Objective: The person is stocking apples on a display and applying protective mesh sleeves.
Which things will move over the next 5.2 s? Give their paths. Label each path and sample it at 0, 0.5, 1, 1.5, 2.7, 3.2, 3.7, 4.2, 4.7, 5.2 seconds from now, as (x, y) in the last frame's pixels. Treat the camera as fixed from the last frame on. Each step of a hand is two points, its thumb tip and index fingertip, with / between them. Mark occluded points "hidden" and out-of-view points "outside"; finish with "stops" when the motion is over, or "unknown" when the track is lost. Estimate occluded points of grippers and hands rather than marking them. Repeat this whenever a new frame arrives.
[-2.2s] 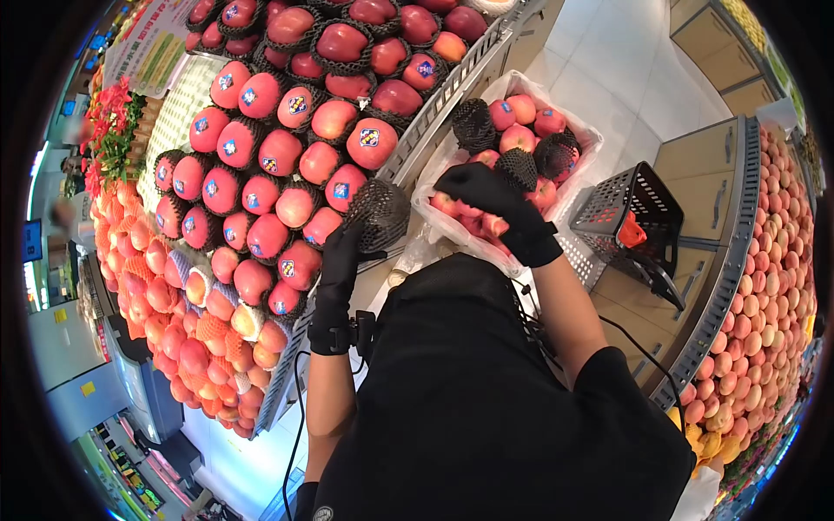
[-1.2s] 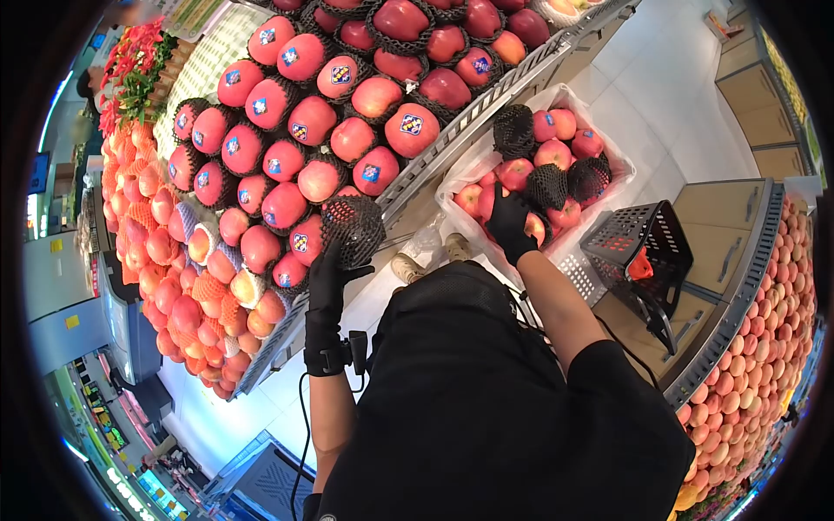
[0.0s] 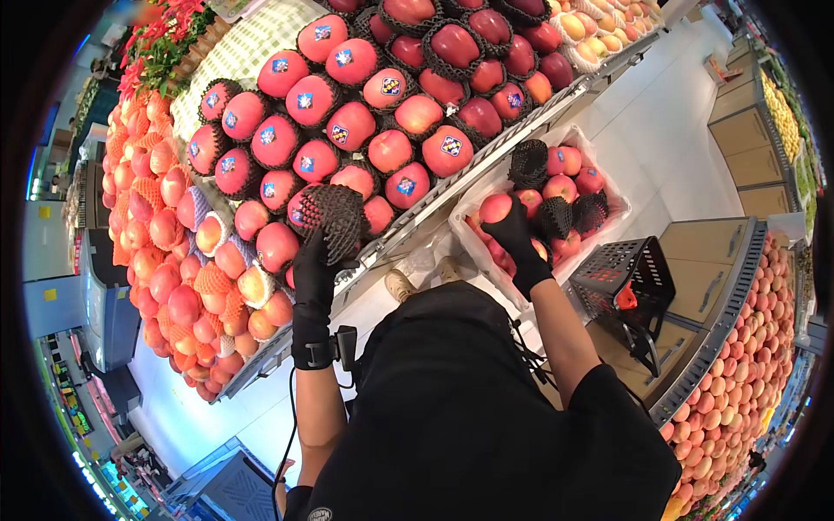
black foam mesh sleeve: (328, 221) (277, 217) (235, 240) (243, 265) (193, 260) (214, 248) (220, 249) (209, 262) (218, 267) (207, 263)
large red apple with blue sticker: (496, 210) (509, 157) (381, 146) (285, 183) (189, 247) (206, 224) (200, 233) (184, 253) (175, 257) (176, 260)
left hand: (335, 242)/(335, 229) (294, 236)/(294, 221) (266, 254)/(256, 233) (262, 265)/(253, 254) (231, 273)/(209, 241) (249, 254)/(228, 235) (242, 257)/(234, 235) (226, 267)/(216, 251) (236, 268)/(225, 251) (238, 260)/(232, 257)
right hand: (486, 226)/(508, 194) (514, 173)/(520, 143) (364, 173)/(378, 135) (288, 159)/(284, 165) (187, 247)/(187, 222) (208, 217)/(214, 200) (197, 229)/(205, 211) (186, 279)/(183, 217) (194, 286)/(161, 225) (193, 281)/(166, 226)

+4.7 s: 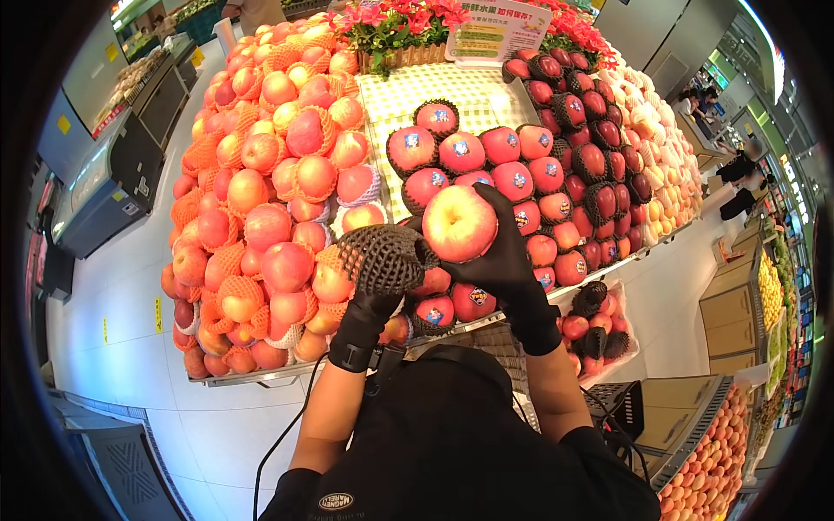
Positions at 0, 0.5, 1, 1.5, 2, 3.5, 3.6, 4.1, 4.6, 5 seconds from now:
black foam mesh sleeve: (386, 258) (383, 246) (385, 251) (397, 247) (389, 252) (382, 245) (388, 242) (407, 238) (422, 241) (419, 226)
large red apple with blue sticker: (459, 224) (445, 226) (453, 236) (472, 226) (456, 238) (464, 233) (468, 232) (474, 236) (476, 242) (503, 231)
left hand: (408, 270)/(410, 249) (436, 266)/(420, 259) (425, 269)/(424, 250) (430, 266)/(434, 241) (448, 271)/(436, 239) (421, 260)/(423, 242) (423, 264)/(425, 246) (427, 259)/(430, 239) (425, 248)/(434, 236) (400, 235)/(409, 222)
right hand: (442, 261)/(479, 189) (444, 257)/(475, 194) (454, 266)/(477, 201) (456, 255)/(496, 196) (466, 275)/(484, 209) (462, 263)/(490, 209) (478, 252)/(494, 202) (481, 235)/(476, 216) (491, 237)/(471, 228) (500, 242)/(491, 232)

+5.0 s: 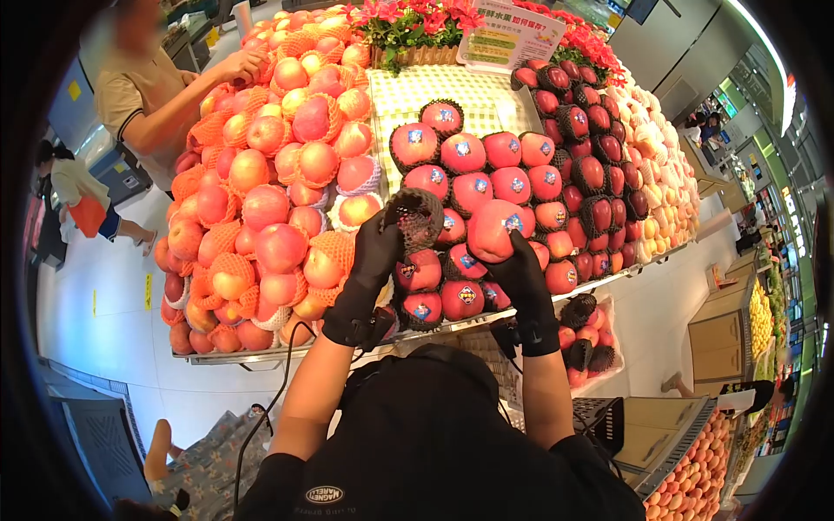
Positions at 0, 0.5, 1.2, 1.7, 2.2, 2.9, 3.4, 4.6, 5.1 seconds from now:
black foam mesh sleeve: (414, 219) (433, 201) (442, 206) (441, 202) (450, 198) (445, 211) (436, 189) (436, 194) (448, 198)
large red apple with blue sticker: (496, 231) (481, 233) (483, 203) (478, 207) (483, 210) (474, 222) (447, 220) (429, 221) (440, 223)
left hand: (395, 225)/(405, 214) (420, 200)/(422, 204) (447, 228)/(445, 223) (438, 199)/(422, 203) (446, 200)/(441, 202) (431, 203)/(431, 194) (437, 223)/(436, 192) (449, 257)/(415, 195) (446, 254)/(432, 192)
right hand: (493, 241)/(485, 231) (488, 252)/(492, 221) (489, 210)/(488, 193) (466, 225)/(500, 186) (463, 228)/(507, 189) (459, 245)/(493, 188) (462, 230)/(476, 197) (464, 215)/(465, 212) (475, 217)/(475, 216)

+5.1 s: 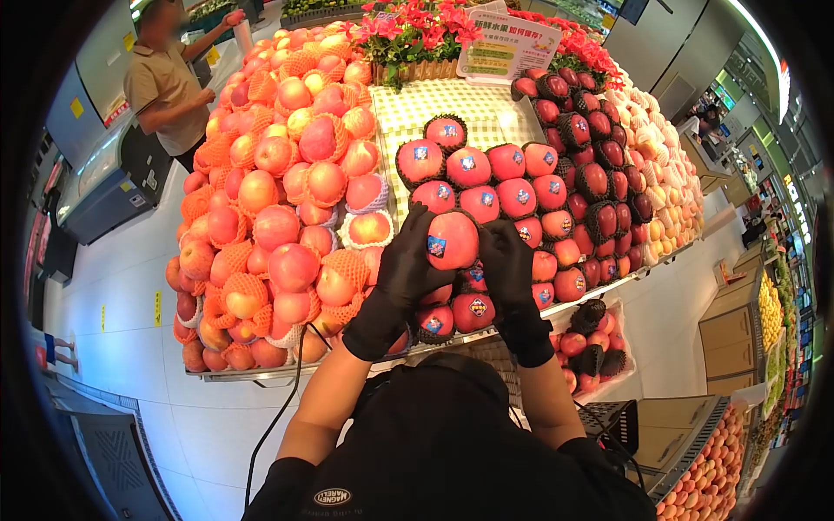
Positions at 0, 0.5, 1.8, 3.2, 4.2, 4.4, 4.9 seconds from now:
black foam mesh sleeve: (456, 215) (461, 206) (472, 219) (492, 261) (458, 225) (465, 226) (493, 209)
large red apple with blue sticker: (450, 240) (455, 233) (472, 249) (490, 265) (483, 228) (493, 229) (516, 221)
left hand: (457, 270)/(441, 209) (459, 266)/(445, 207) (432, 228)/(438, 222) (480, 308)/(472, 218) (467, 248)/(463, 229) (480, 251)/(474, 225) (496, 234)/(488, 222)
right hand: (484, 232)/(483, 231) (483, 236)/(488, 238) (483, 254)/(472, 234) (490, 313)/(511, 220) (499, 241)/(487, 230) (506, 242)/(495, 230) (520, 227)/(521, 203)

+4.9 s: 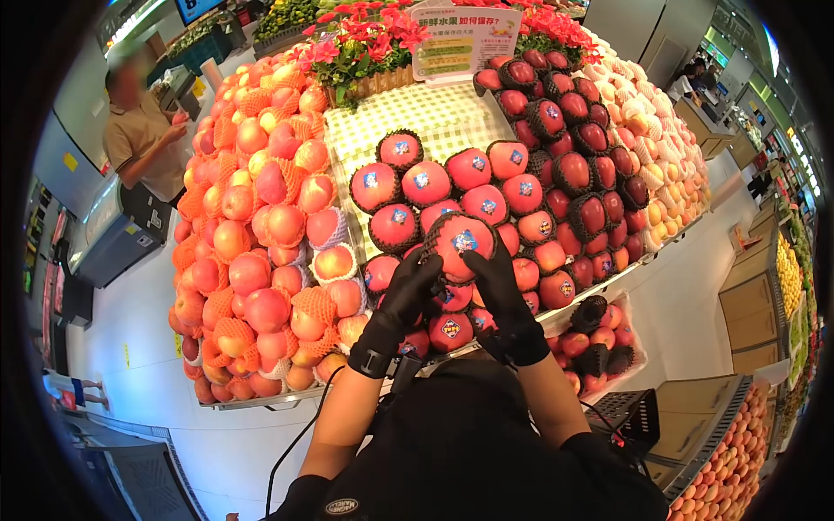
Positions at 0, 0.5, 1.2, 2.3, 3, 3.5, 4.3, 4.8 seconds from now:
black foam mesh sleeve: (435, 237) (463, 217) (461, 233) (450, 130) (430, 145) (431, 142) (429, 144) (436, 141)
large red apple with blue sticker: (463, 246) (484, 225) (476, 226) (462, 127) (437, 136) (434, 135) (433, 135) (444, 136)
left hand: (439, 265)/(437, 249) (465, 253)/(463, 259) (492, 268)/(452, 201) (435, 271)/(401, 239) (411, 299)/(385, 279) (414, 292)/(390, 272) (401, 300)/(379, 282) (391, 300)/(370, 281)
right hand: (462, 256)/(468, 224) (476, 235)/(502, 201) (508, 268)/(492, 209) (461, 148)/(459, 106) (450, 158)/(428, 124) (437, 157)/(434, 126) (427, 150)/(435, 121) (434, 116)/(442, 112)

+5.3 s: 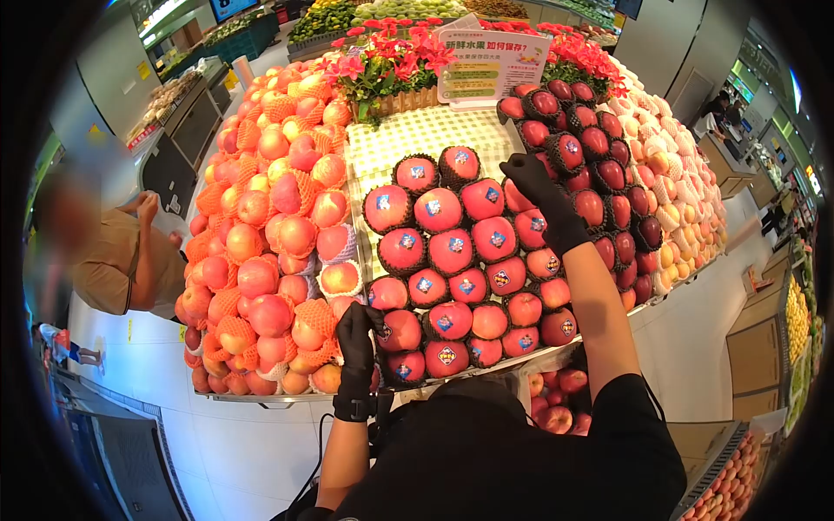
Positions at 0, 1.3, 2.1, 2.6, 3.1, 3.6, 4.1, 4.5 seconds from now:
red apple: hidden hidden (573, 421) (570, 422) (573, 421) (563, 415) (581, 418) (612, 431)
left hand: (355, 305)/(374, 316) (384, 316)/(381, 346) (453, 341)/(454, 365) (499, 359)/(499, 377) (514, 363)/(512, 380) (508, 366)/(508, 381) (529, 370)/(526, 385) (558, 396)/(558, 393)
right hand: (500, 166)/(508, 175) (540, 386)/(540, 389) (545, 409)/(542, 409) (569, 430)/(574, 424) (553, 427)/(576, 413) (543, 424)/(570, 403) (559, 421)/(583, 408) (598, 433)/(614, 428)

